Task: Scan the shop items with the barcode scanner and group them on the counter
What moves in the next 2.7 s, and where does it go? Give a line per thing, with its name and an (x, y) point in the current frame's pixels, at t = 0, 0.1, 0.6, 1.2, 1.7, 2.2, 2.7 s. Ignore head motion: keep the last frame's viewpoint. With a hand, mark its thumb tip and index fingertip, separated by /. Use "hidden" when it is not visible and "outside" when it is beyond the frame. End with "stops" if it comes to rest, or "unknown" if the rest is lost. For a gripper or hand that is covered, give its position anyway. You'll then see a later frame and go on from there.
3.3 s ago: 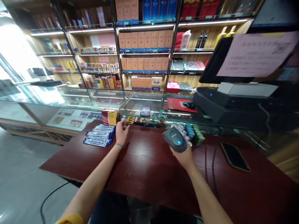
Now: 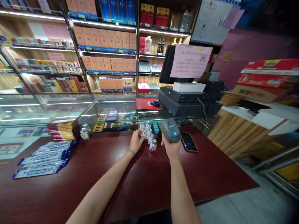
gray handheld barcode scanner: (171, 131) (171, 131) (166, 132) (134, 142) (128, 149) (128, 151) (120, 161)
small silver wrapped bottle: (85, 133) (85, 133) (85, 133) (84, 134) (87, 134) (96, 137) (99, 141)
left hand: (144, 137)/(143, 131) (144, 137)/(143, 131) (137, 137)/(133, 130) (87, 138)/(79, 132) (89, 139)/(83, 131) (88, 137)/(87, 130) (91, 138)/(95, 131)
right hand: (161, 134)/(165, 133) (161, 134)/(165, 134) (156, 136)/(160, 137) (130, 151)/(133, 142) (127, 157)/(127, 148) (128, 157)/(128, 146) (127, 166)/(122, 158)

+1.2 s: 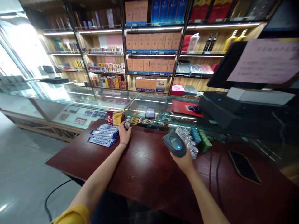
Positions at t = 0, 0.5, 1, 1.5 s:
gray handheld barcode scanner: (175, 144) (168, 148) (167, 150) (158, 157)
small silver wrapped bottle: (127, 124) (128, 124) (135, 129) (137, 132)
left hand: (131, 127)/(126, 121) (131, 128)/(128, 121) (132, 127)/(131, 121) (135, 129)/(137, 123)
right hand: (170, 151)/(173, 144) (165, 155)/(167, 147) (167, 156)/(168, 145) (165, 164)/(160, 155)

